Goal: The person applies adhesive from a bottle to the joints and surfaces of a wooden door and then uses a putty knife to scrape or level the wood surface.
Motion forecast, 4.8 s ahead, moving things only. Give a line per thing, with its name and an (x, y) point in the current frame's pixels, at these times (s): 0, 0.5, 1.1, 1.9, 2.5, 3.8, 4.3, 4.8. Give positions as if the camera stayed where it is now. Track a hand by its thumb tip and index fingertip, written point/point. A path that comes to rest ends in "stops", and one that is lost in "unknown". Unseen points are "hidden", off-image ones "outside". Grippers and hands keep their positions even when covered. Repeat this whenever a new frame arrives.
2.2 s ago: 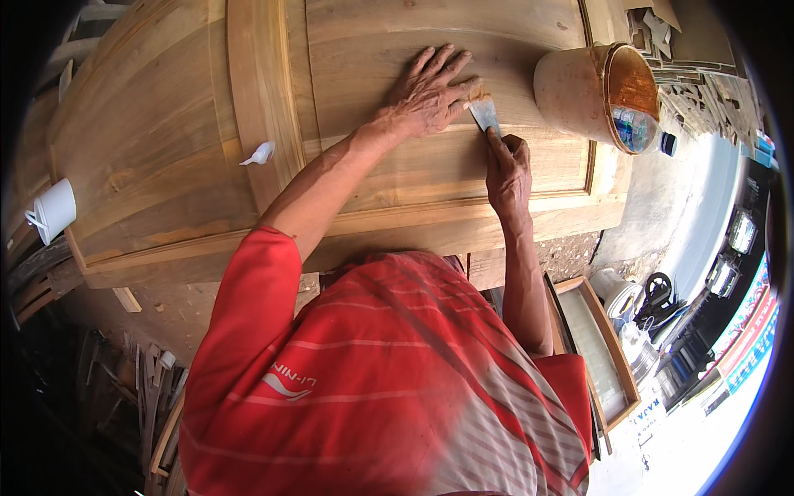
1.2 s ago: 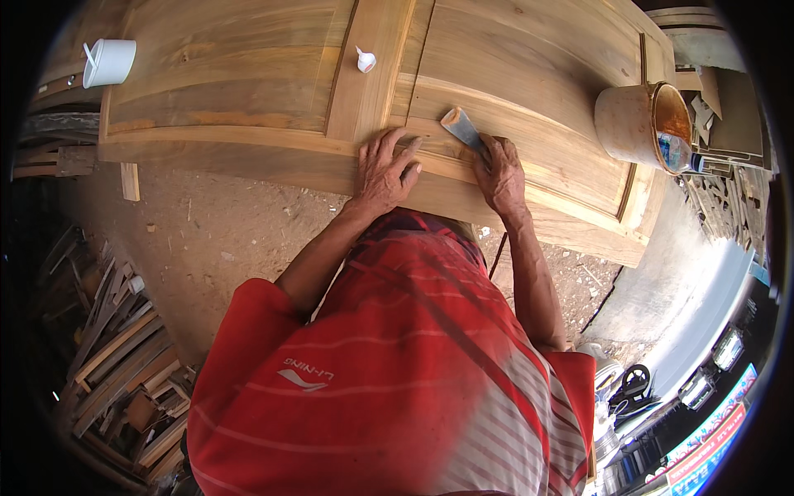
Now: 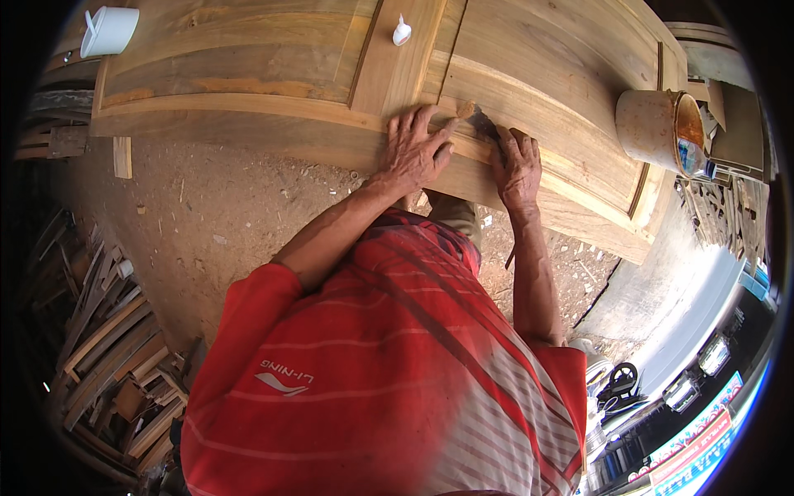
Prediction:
putty knife with wooden handle: (488, 129) (524, 128) (529, 137) (529, 137) (529, 137) (527, 128) (496, 156) (478, 156)
left hand: (449, 150)/(456, 122) (445, 148)/(453, 121) (446, 148)/(451, 116) (444, 143)/(450, 115) (439, 145)/(444, 119) (436, 141)/(442, 116) (439, 146)/(448, 118) (429, 143)/(447, 109)
right hand: (497, 147)/(501, 124) (510, 148)/(527, 127) (456, 145)/(459, 118) (464, 144)/(459, 114) (462, 144)/(454, 116) (504, 141)/(509, 112) (498, 180)/(501, 155) (471, 185)/(483, 159)

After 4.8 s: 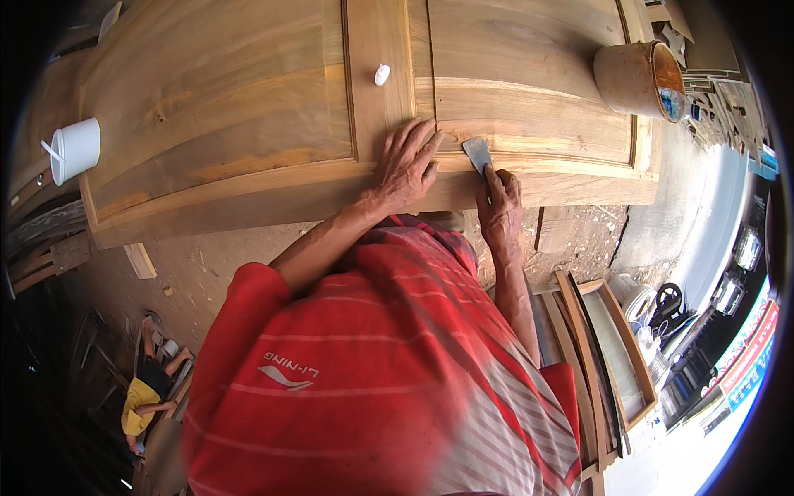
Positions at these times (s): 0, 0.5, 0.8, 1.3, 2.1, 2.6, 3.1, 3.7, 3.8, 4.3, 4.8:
putty knife with wooden handle: (483, 165) (472, 166) (464, 162) (465, 161) (463, 126) (487, 167) (466, 171) (460, 170) (458, 167) (457, 166) (457, 153)
left hand: (435, 166)/(442, 131) (439, 150)/(450, 118) (440, 152)/(455, 123) (439, 152)/(459, 130) (429, 140)/(434, 101) (428, 141)/(438, 103) (430, 144)/(446, 121) (429, 144)/(449, 126) (430, 144)/(449, 126) (431, 148)/(451, 132) (430, 141)/(451, 120)
right hand: (483, 190)/(487, 165) (470, 190)/(475, 167) (460, 183)/(465, 162) (458, 181)/(464, 161) (464, 143)/(475, 120) (488, 182)/(500, 160) (467, 186)/(476, 168) (456, 185)/(467, 168) (454, 183)/(466, 167) (451, 179)/(466, 162) (455, 166)/(467, 146)

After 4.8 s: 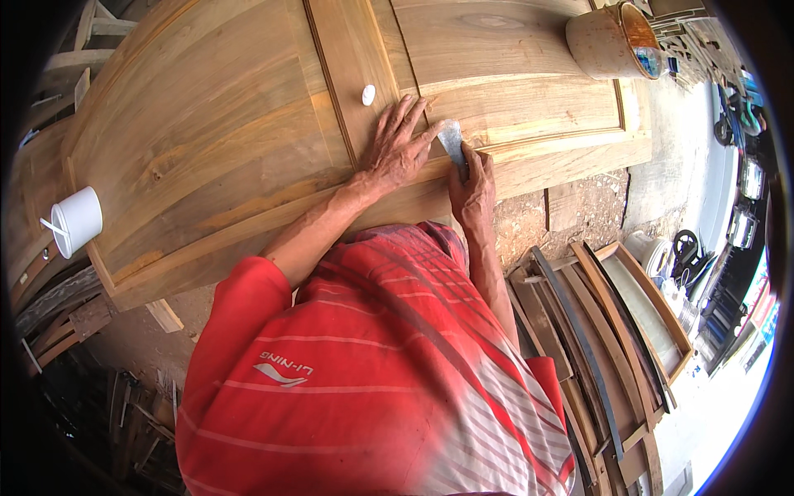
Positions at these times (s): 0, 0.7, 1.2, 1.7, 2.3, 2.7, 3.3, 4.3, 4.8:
putty knife with wooden handle: (457, 154) (491, 158) (479, 164) (480, 146) (492, 135) (476, 141) (475, 118) (499, 120) (499, 120)
left hand: (427, 147)/(444, 123) (426, 141)/(432, 108) (429, 144)/(441, 117) (431, 153)/(444, 126) (427, 147)/(430, 115) (425, 145)/(423, 111) stops
right hand: (456, 166)/(464, 144) (489, 171)/(497, 152) (484, 177)/(490, 159) (494, 160)/(489, 140) (504, 145)/(501, 129) (491, 155)/(486, 135) (486, 131)/(482, 113) (440, 136)/(431, 105) (434, 133)/(431, 105)

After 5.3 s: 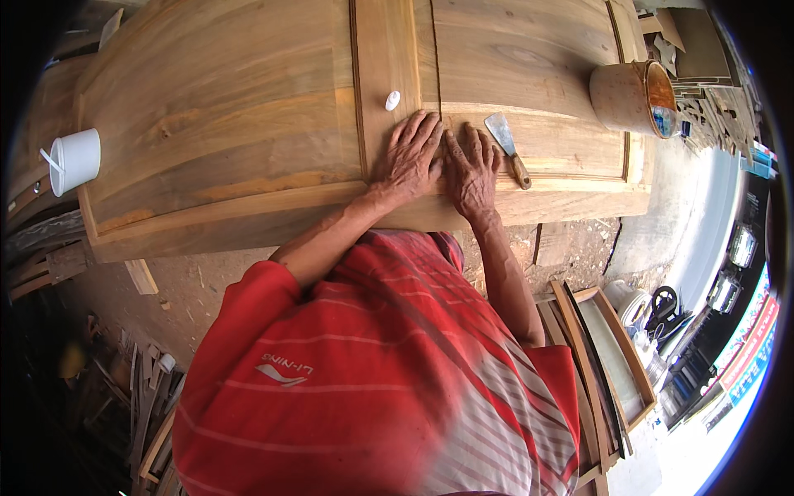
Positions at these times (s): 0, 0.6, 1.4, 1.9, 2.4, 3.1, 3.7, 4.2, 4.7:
right hand: (449, 159)/(449, 133) (446, 150)/(448, 123) (444, 148)/(448, 120) (441, 150)/(449, 121) (443, 147)/(453, 119) (445, 147)/(456, 119) (508, 163)/(527, 151) (513, 169)/(526, 159) (512, 172)/(527, 161)

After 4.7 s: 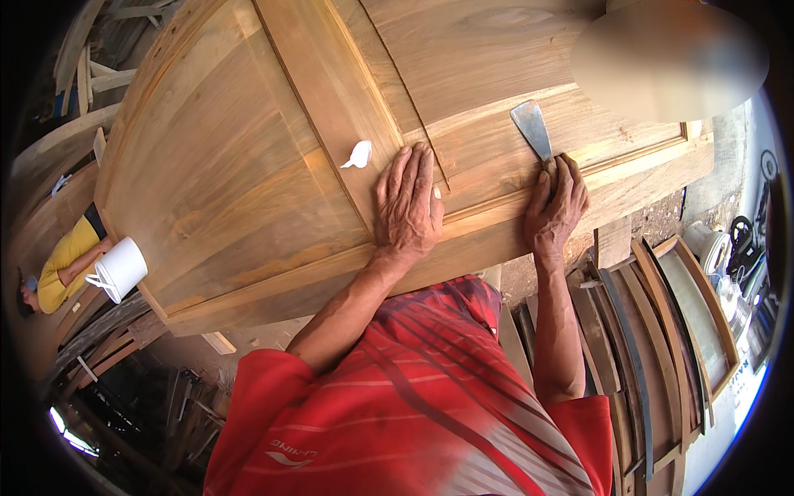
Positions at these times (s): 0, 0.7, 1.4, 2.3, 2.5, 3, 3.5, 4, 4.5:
putty knife with wooden handle: (542, 148) (568, 154) (543, 156) (487, 164) (492, 160) (505, 155) (504, 166) stops
left hand: (433, 193)/(425, 150) (429, 193)/(420, 151) (425, 190)/(413, 150) (406, 192)/(392, 155) (407, 191)/(400, 153) (409, 189)/(394, 154) (371, 191)/(315, 164) (354, 168)/(343, 154) (356, 164)/(345, 150)
right hand: (546, 173)/(560, 155) (560, 181)/(577, 165) (542, 181)/(563, 164) (508, 194)/(527, 168) (513, 190)/(531, 166) (521, 186)/(535, 164) (519, 192)/(534, 168) stops

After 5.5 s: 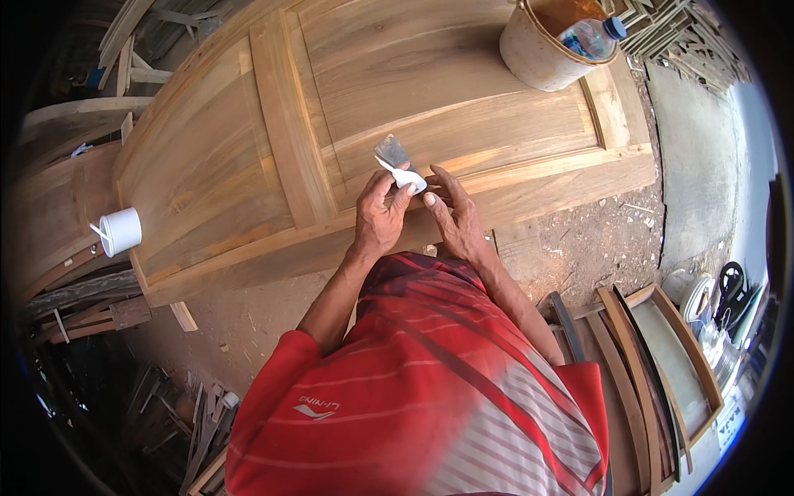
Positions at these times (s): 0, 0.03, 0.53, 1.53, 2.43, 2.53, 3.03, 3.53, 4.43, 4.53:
putty knife with wooden handle: (401, 162) (401, 162) (401, 162) (401, 162) (401, 162) (401, 162) (401, 162) (401, 162) (422, 160) (426, 155)
small white glue bottle: (407, 179) (420, 183) (545, 195) (548, 174) (545, 172) (545, 172) (546, 173) (544, 172) (477, 203) (484, 205)
left hand: (410, 185)/(406, 166) (419, 189)/(416, 169) (308, 189)/(291, 175) (290, 193)/(277, 185) (290, 192)/(277, 185) (290, 192)/(278, 185) (290, 193)/(278, 186) (290, 193)/(278, 186) (419, 174)/(432, 158) (419, 172)/(430, 157)
right hand: (426, 200)/(438, 169) (429, 200)/(438, 171) (536, 197)/(534, 191) (545, 170)/(540, 172) (543, 167)/(538, 170) (544, 167)/(538, 170) (543, 166)/(538, 170) (543, 167)/(538, 171) (493, 202)/(485, 197) (499, 205)/(491, 201)

